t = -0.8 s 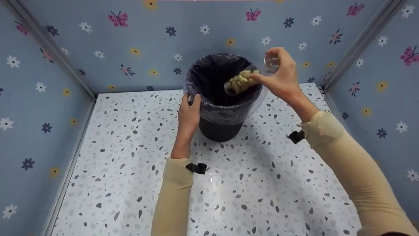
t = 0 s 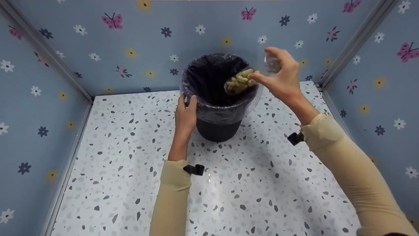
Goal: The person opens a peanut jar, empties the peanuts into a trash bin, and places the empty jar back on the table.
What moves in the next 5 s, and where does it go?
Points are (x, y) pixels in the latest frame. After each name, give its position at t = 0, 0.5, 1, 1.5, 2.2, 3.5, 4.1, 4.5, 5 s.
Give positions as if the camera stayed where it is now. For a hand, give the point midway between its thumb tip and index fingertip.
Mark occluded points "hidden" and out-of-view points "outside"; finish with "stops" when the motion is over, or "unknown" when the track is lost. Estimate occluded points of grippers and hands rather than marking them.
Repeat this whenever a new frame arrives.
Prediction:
clear plastic jar: (252, 75) (248, 81) (245, 84) (250, 79) (249, 76) (245, 68) (244, 66) (252, 65) (263, 68)
bunch of peanuts: (240, 81) (239, 90) (237, 94) (239, 87) (240, 86) (237, 88) hidden hidden hidden
right hand: (250, 61) (248, 63) (243, 66) (248, 65) (246, 59) (239, 47) (239, 42) (257, 43) (282, 53)

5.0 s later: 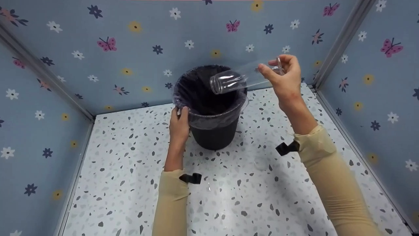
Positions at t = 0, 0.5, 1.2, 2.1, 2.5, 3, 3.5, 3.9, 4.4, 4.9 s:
clear plastic jar: (246, 76) (249, 81) (235, 100) (241, 123) (249, 129) (242, 143) (231, 153) (229, 158) stops
left hand: (177, 102) (177, 103) (174, 105) (173, 113) (171, 112) (175, 107) (180, 106) stops
right hand: (262, 60) (271, 76) (257, 105) (242, 131) (236, 138) (230, 148) (223, 158) (223, 162) stops

